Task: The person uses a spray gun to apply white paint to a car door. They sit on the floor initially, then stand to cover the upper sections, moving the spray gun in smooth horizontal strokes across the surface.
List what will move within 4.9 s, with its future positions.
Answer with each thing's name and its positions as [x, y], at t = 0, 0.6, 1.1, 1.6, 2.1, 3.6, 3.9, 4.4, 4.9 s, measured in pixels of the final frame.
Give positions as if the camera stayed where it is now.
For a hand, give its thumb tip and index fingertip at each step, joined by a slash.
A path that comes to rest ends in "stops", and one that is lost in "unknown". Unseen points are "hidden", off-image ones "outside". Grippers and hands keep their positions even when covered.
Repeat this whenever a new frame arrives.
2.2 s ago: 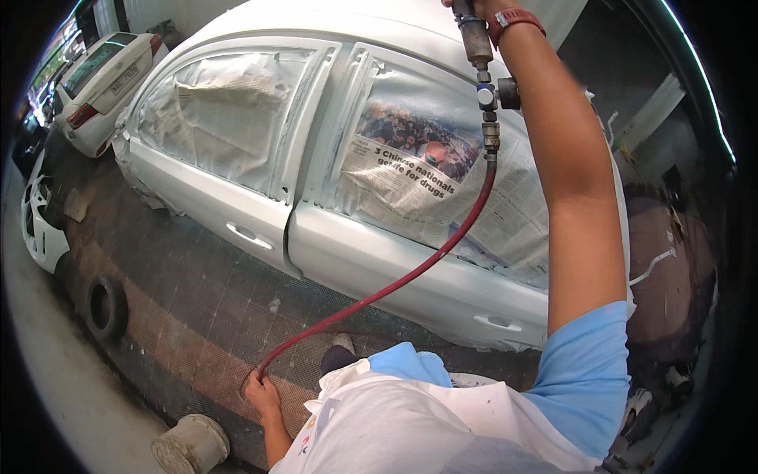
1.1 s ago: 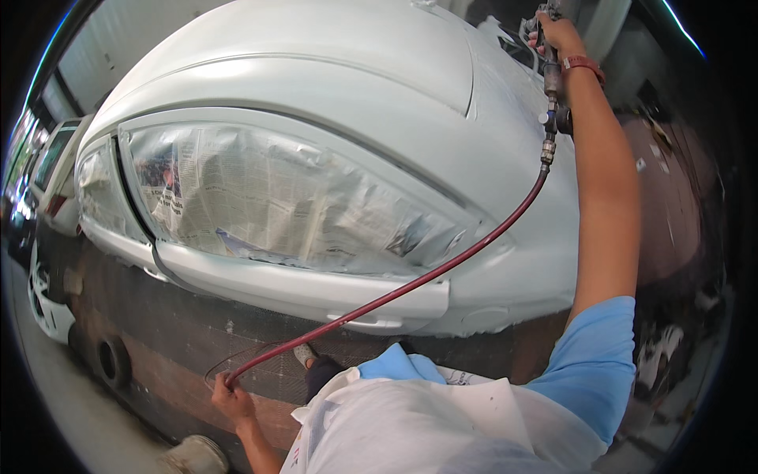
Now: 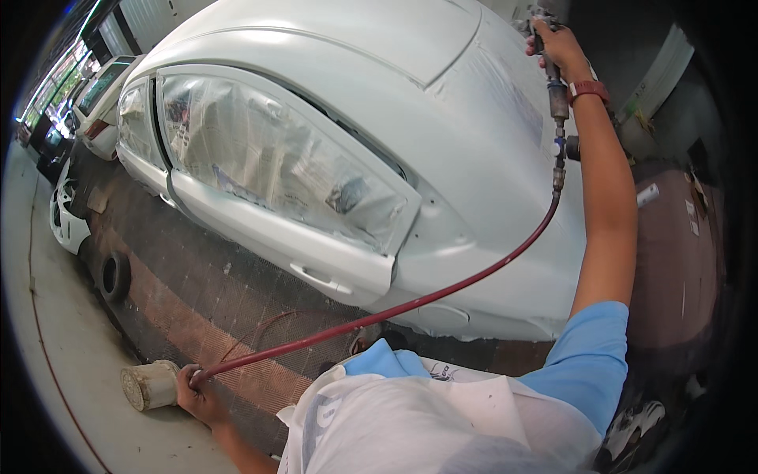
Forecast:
metal paint spray gun: [546, 41] [547, 108] [537, 28] [257, 76] [140, 199] [162, 425] [194, 439] [192, 429] [153, 329]
red air hose: [385, 315] [387, 383] [351, 322] [277, 350] [187, 340] [166, 320] [155, 324] [156, 313] [129, 306]
left hand: [192, 371]/[195, 370] [224, 419]/[228, 418] [226, 395]/[225, 395] [176, 364]/[173, 365] [140, 337]/[137, 331] [140, 292]/[145, 287] [150, 277]/[154, 266] [142, 230]/[147, 217] [114, 312]/[117, 289]
right hand: [529, 18]/[528, 29] [533, 86]/[523, 92] [530, 14]/[518, 19] [237, 76]/[250, 59] [129, 206]/[144, 180] [156, 415]/[175, 420] [185, 432]/[205, 439] [182, 421]/[201, 428] [142, 321]/[153, 321]

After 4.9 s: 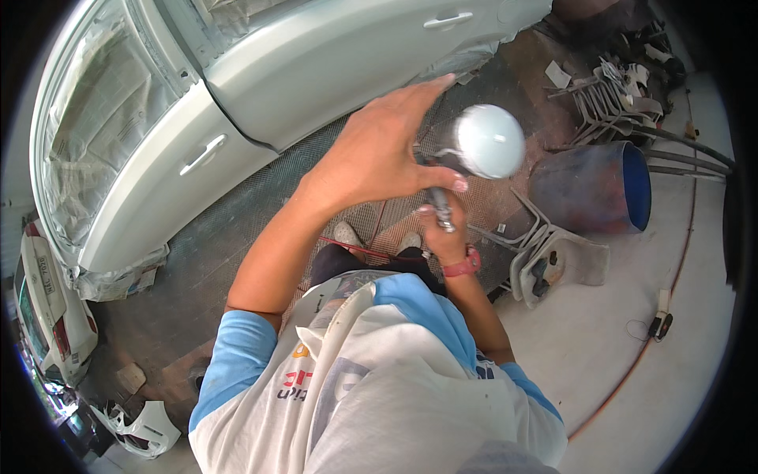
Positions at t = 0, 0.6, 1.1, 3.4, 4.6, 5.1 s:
metal paint spray gun: [450, 172] [415, 189] [402, 223] [419, 133] [420, 119] [388, 131]
red air hose: [361, 249] [404, 252] [383, 261] [361, 240] [355, 206] [339, 216]
left hand: [454, 177]/[449, 87] [434, 189]/[405, 124] [379, 217]/[372, 215] [341, 259]/[329, 262] [340, 219]/[331, 220] [315, 228]/[307, 232]
right hand: [417, 207]/[428, 181] [402, 215]/[401, 204] [403, 245]/[390, 225] [426, 133]/[415, 123] [421, 117]/[413, 117] [391, 130]/[382, 134]

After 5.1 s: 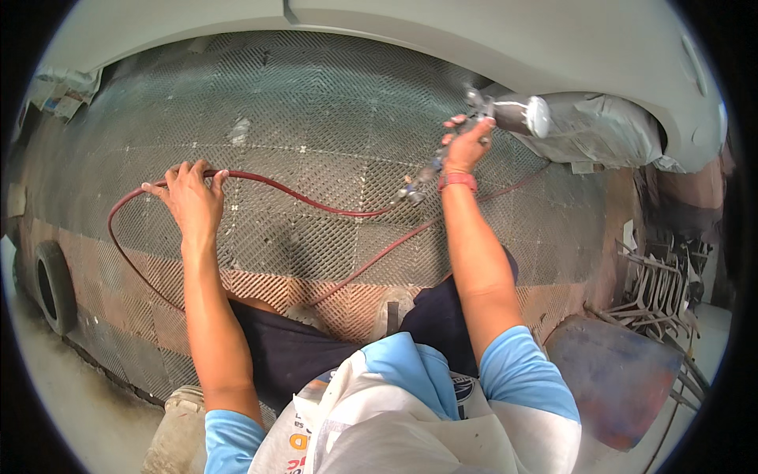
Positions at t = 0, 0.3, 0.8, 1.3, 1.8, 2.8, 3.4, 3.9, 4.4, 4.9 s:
metal paint spray gun: [483, 116] [368, 75] [520, 126] [538, 132] [364, 59] [559, 123] [385, 14] [618, 154] [613, 108] outside
red air hose: [284, 190] [254, 208] [316, 207] [307, 195] [252, 213] [313, 197] [266, 192] [353, 198] [328, 189] [261, 185]
left hand: [223, 174]/[207, 172] [202, 179]/[185, 176] [262, 181]/[246, 174] [235, 171]/[221, 164] [197, 179]/[185, 177] [236, 165]/[222, 152] [201, 167]/[189, 161] [279, 164]/[264, 155] [248, 157]/[230, 147] [182, 166]/[167, 162]
right hand: [493, 118]/[467, 116] [367, 80]/[367, 65] [525, 132]/[503, 132] [548, 140]/[520, 130] [384, 63]/[355, 70] [574, 130]/[546, 118] [400, 19]/[372, 38] [629, 162]/[603, 149] [629, 119]/[593, 106] outside

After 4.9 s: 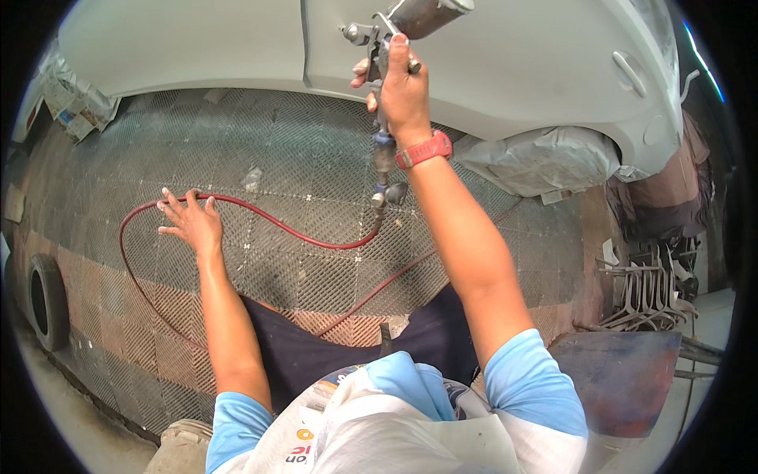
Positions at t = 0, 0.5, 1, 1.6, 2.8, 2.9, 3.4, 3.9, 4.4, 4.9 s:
metal paint spray gun: [386, 41] [593, 135] [636, 155] outside [661, 159] [652, 144] outside [553, 33] [643, 143] [671, 146]
red air hose: [278, 223] [378, 229] [394, 222] [263, 250] [453, 216] [445, 216] [296, 229] [346, 227] [477, 199] [494, 197]
left hand: [209, 199]/[195, 194] [308, 201]/[290, 190] [303, 224]/[283, 219] [173, 277]/[162, 279] [368, 253]/[361, 242] [352, 250]/[345, 240] [203, 297]/[194, 297] [256, 282]/[246, 277] [401, 222]/[401, 206] [406, 216]/[407, 200]
right hand: [402, 37]/[372, 53] [606, 141]/[581, 138] [646, 156]/[624, 150] outside/[396, 4] [668, 157]/[651, 148] [661, 148]/[641, 135] [510, 8]/[469, 4] [564, 43]/[528, 39] [649, 149]/[631, 136] [679, 143]/[663, 136]

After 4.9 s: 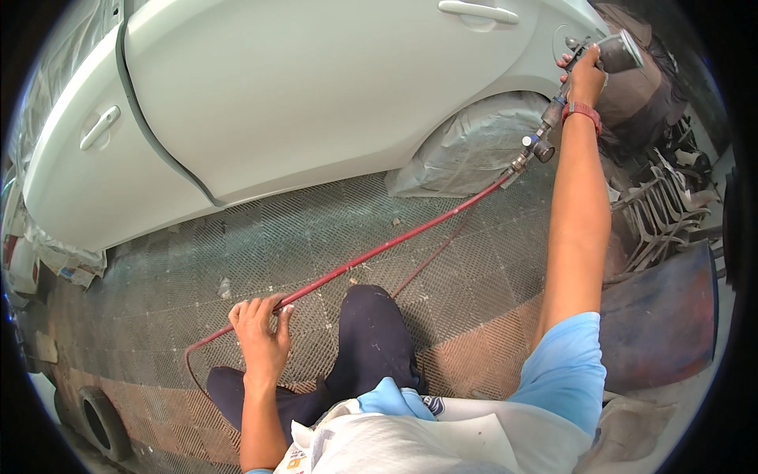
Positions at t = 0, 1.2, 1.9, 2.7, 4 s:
metal paint spray gun: [586, 56] [262, 49] [594, 29] [166, 5] outside
red air hose: [373, 252] [281, 315] [403, 293] [242, 431] [443, 261]
left hand: [288, 310]/[281, 299] [210, 363]/[203, 359] [274, 366]/[264, 357] outside [239, 346]/[236, 349]
right hand: [593, 45]/[572, 50] outside/[240, 26] [595, 19]/[580, 34] [145, 11]/[170, 11] outside

